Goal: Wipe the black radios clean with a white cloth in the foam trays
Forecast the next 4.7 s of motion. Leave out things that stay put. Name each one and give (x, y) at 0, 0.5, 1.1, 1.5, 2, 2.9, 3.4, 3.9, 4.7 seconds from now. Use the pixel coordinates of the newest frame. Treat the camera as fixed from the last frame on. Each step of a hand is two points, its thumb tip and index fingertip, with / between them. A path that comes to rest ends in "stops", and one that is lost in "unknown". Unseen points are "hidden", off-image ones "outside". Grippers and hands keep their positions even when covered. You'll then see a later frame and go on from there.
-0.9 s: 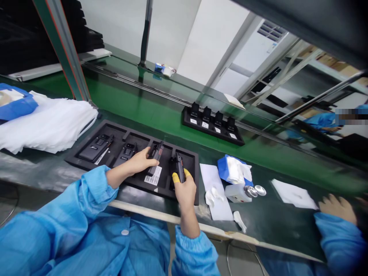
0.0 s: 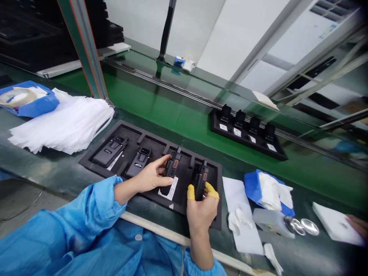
black two-way radio: (201, 180) (201, 178) (212, 183) (207, 184) (203, 189) (208, 165) (204, 165) (201, 171) (201, 171)
black two-way radio: (171, 172) (171, 169) (169, 164) (171, 166) (168, 170) (178, 146) (181, 147) (177, 158) (177, 158)
black two-way radio: (110, 152) (110, 152) (110, 152) (110, 152) (110, 152) (110, 152) (110, 152) (110, 152) (102, 145)
left hand: (174, 182)/(171, 156) (178, 181)/(171, 155) (173, 165)/(175, 156) (170, 155)/(181, 166) (166, 156)/(182, 164) (191, 145)/(175, 124) (192, 160)/(188, 140) (118, 158)/(114, 136) (109, 143)/(108, 126)
right hand: (193, 186)/(203, 184) (196, 185)/(204, 181) (218, 189)/(217, 184) (213, 191)/(208, 186) (210, 193)/(199, 192) (211, 162)/(216, 156) (206, 168)/(214, 162) (155, 176)/(160, 167) (129, 168)/(145, 154)

